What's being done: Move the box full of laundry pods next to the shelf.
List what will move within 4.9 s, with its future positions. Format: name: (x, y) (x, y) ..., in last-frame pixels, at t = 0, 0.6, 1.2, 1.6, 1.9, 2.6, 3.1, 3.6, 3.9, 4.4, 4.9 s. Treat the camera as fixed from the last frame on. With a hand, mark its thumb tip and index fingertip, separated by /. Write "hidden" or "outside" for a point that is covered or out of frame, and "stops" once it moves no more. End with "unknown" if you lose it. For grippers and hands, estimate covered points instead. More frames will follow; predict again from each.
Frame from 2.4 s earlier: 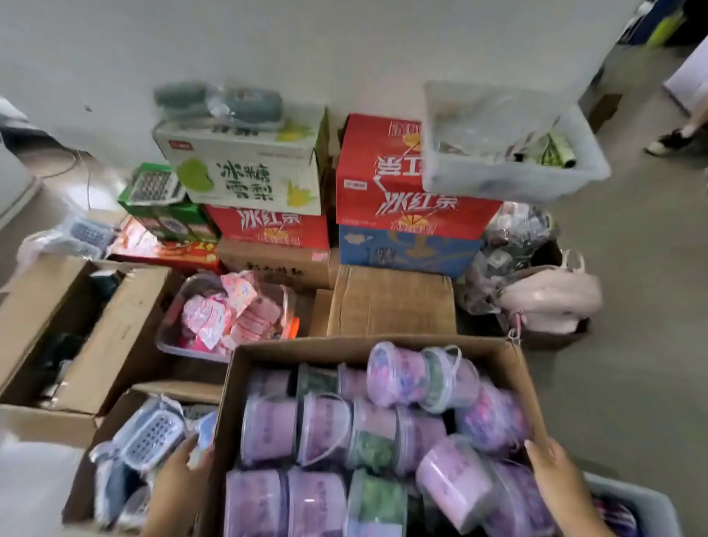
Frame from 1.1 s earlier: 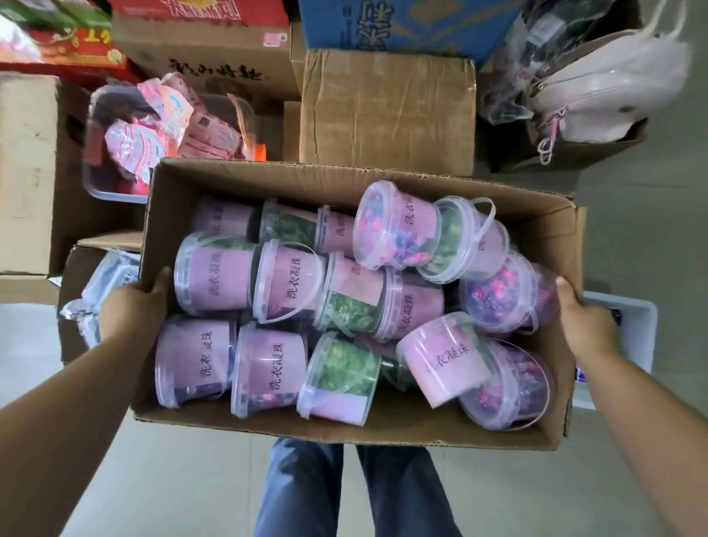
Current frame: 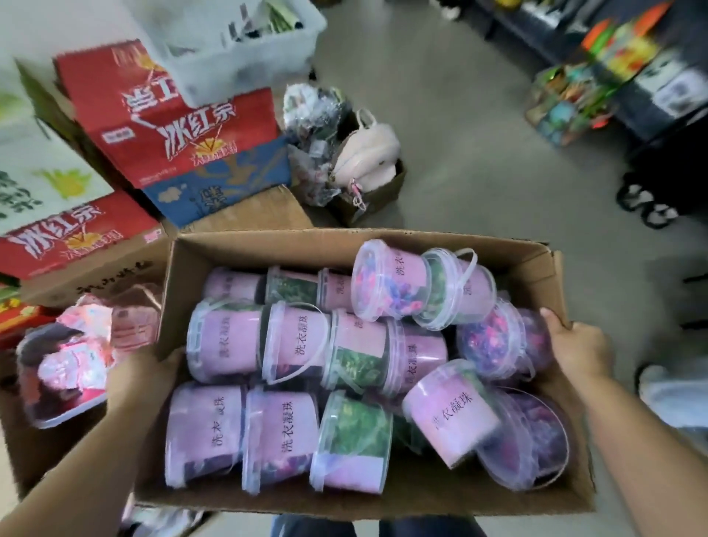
open cardboard box of laundry pod buckets: (363, 371) outside outside outside outside outside outside outside outside outside outside
left hand: (183, 349)/(171, 361) (438, 376)/(416, 380) outside outside outside outside outside outside outside outside outside
right hand: (545, 306)/(558, 340) outside outside outside outside unknown

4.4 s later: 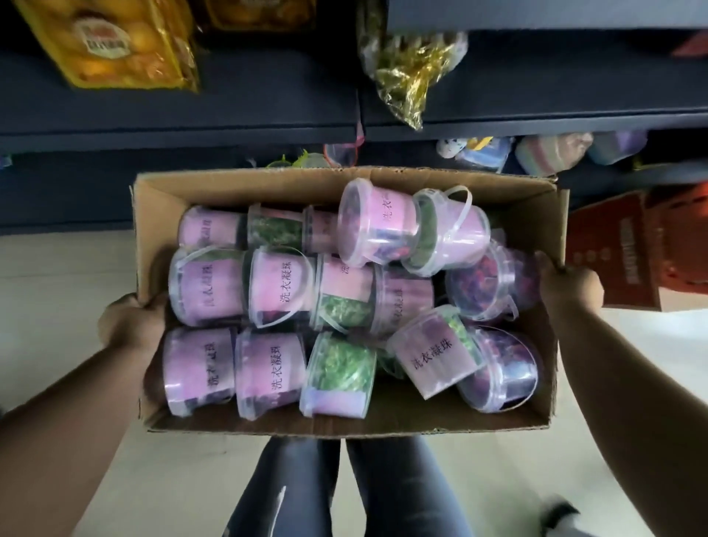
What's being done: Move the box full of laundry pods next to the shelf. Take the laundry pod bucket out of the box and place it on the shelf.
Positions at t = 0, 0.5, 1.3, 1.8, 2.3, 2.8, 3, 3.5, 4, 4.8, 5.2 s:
open cardboard box of laundry pod buckets: (348, 299) (345, 279) (356, 275) (357, 277) (348, 287) (349, 279) stops
pink-label bucket of green pods: (209, 286) (209, 286) (209, 286) (209, 286) (209, 286) (209, 286) (209, 286) (252, 269) (242, 240) (288, 238) (312, 228)
pink-label bucket of pink and blue pods: (271, 372) (271, 372) (271, 372) (271, 372) (271, 372) (271, 372) (271, 372) (302, 329) stops
left hand: (165, 292)/(158, 307) (195, 272)/(181, 287) (206, 271)/(190, 285) (215, 282)/(211, 293) (180, 356)/(190, 363) (232, 280)/(239, 265) (237, 286)/(258, 245) (260, 286)/(269, 231) (269, 218)/(256, 224) (300, 201)/(290, 217) (318, 210)/(310, 200)
right hand: (541, 249)/(552, 278) (494, 244)/(505, 268) (506, 237)/(518, 257) (500, 272)/(504, 277) (364, 389)/(364, 388) (300, 379)/(304, 384) (294, 345)/(291, 361) (297, 313)/(311, 360) (284, 305)/(311, 348) (298, 339)/(310, 350) (316, 321)/(307, 347)

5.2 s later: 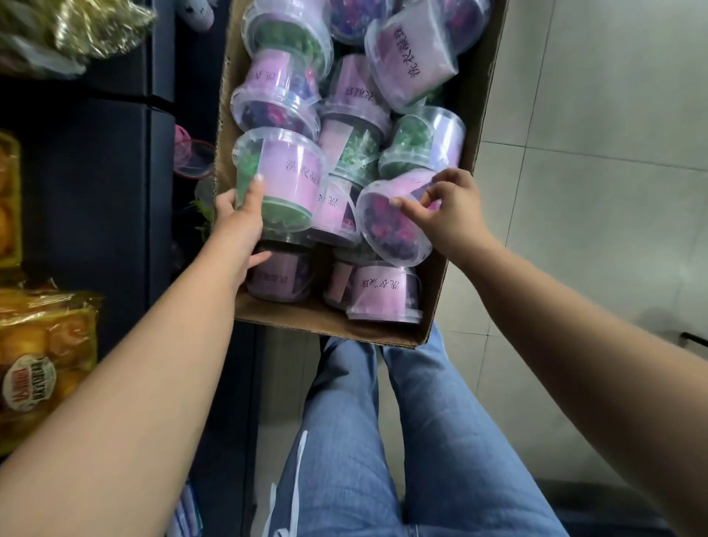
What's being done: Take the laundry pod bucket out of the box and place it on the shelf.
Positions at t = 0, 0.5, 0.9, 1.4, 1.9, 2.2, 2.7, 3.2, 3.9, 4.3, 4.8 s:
pink-label bucket of green pods: (279, 180) (274, 191) (284, 214) (294, 214) (268, 166) (269, 175) (270, 176) (280, 204) (254, 182) hidden hidden
pink-label bucket of pink and blue pods: (398, 215) (395, 221) (398, 232) (372, 251) (414, 194) (395, 137) (353, 130) (364, 175) (355, 138) hidden hidden
left hand: (257, 171)/(245, 186) (276, 203)/(239, 190) (294, 240)/(253, 205) (300, 251)/(269, 203) (320, 213)/(293, 205) (267, 159)/(276, 189) (253, 127)/(286, 179) (286, 210)/(263, 213) (254, 180)/(251, 176) unknown
right hand: (393, 201)/(421, 214) (379, 240)/(401, 247) (409, 248)/(409, 196) (351, 240)/(385, 205) (411, 170)/(434, 180) (377, 112)/(432, 116) (351, 124)/(356, 154) (324, 177)/(382, 186) (334, 124)/(379, 133) unknown

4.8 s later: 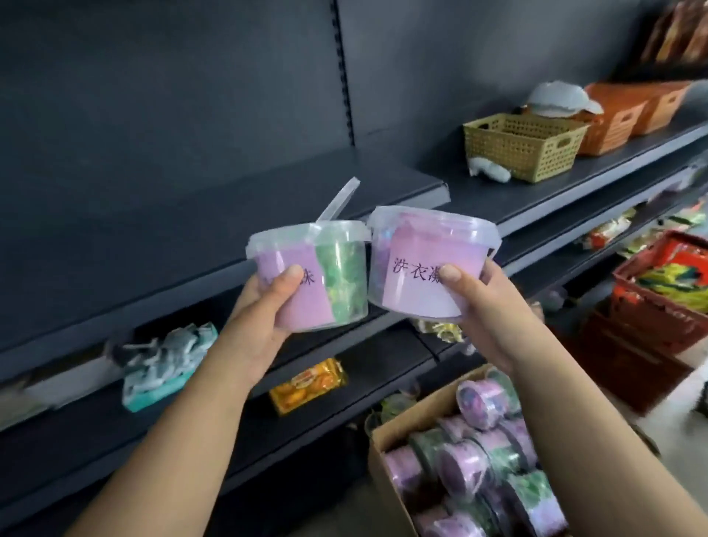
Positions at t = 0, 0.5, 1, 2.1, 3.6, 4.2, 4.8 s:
pink-label bucket of green pods: (312, 275) outside hidden outside outside hidden hidden
pink-label bucket of pink and blue pods: (429, 262) outside outside outside outside hidden hidden
left hand: (307, 283)/(311, 256) outside unknown
right hand: (436, 278)/(417, 249) outside outside outside outside outside outside

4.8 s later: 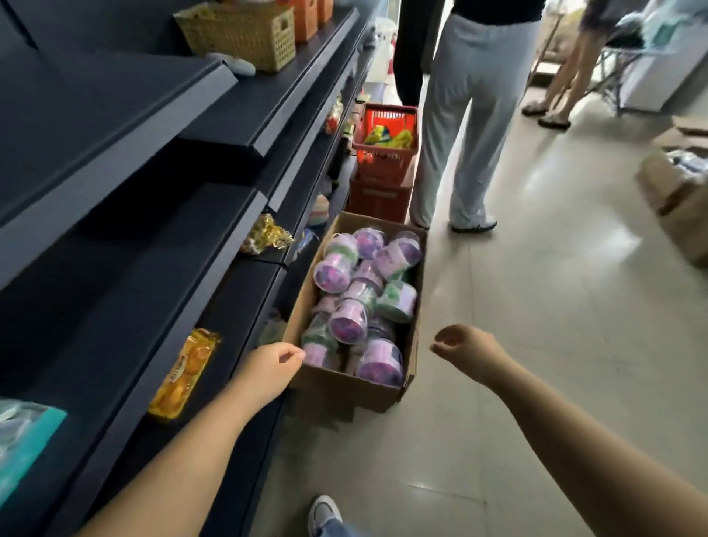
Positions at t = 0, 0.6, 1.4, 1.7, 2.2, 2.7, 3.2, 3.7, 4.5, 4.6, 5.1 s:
pink-label bucket of pink and blue pods: (348, 321) (348, 321) (348, 322) (327, 316) (329, 324) (334, 321) (334, 314) (320, 318) (313, 225) (311, 214) (203, 206)
pink-label bucket of pink and blue pods: (379, 363) (379, 363) (379, 362) (379, 347) (365, 328) (364, 325) (366, 328) (359, 330) (364, 212) (366, 196) (317, 119)
left hand: (301, 350)/(305, 352) (336, 325)/(340, 329) (346, 310)/(346, 319) (326, 306)/(320, 306) (332, 309)/(329, 301) (333, 306)/(314, 320) (343, 301)/(337, 311) (331, 301)/(325, 314) (322, 204)/(314, 225) (326, 192)/(311, 212) (254, 180)/(188, 203)
right hand: (429, 342)/(435, 343) (413, 307)/(416, 311) (369, 341)/(382, 354) (376, 328)/(385, 340) (372, 323)/(371, 341) (358, 317)/(376, 316) (362, 319)/(375, 317) (354, 328)/(368, 319) (371, 220)/(371, 219) (371, 205)/(365, 206) (349, 139)/(282, 135)

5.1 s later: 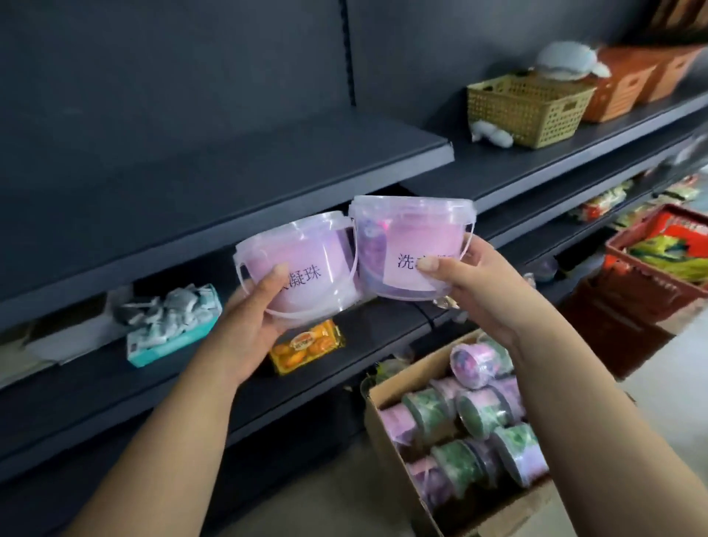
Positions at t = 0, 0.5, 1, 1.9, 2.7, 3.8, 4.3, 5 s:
pink-label bucket of pink and blue pods: (299, 267) outside outside outside outside hidden hidden hidden
pink-label bucket of pink and blue pods: (412, 246) outside outside outside outside hidden hidden hidden
right hand: (416, 279)/(409, 237) outside outside outside outside (268, 461)/(283, 450) outside (489, 459)/(503, 467)

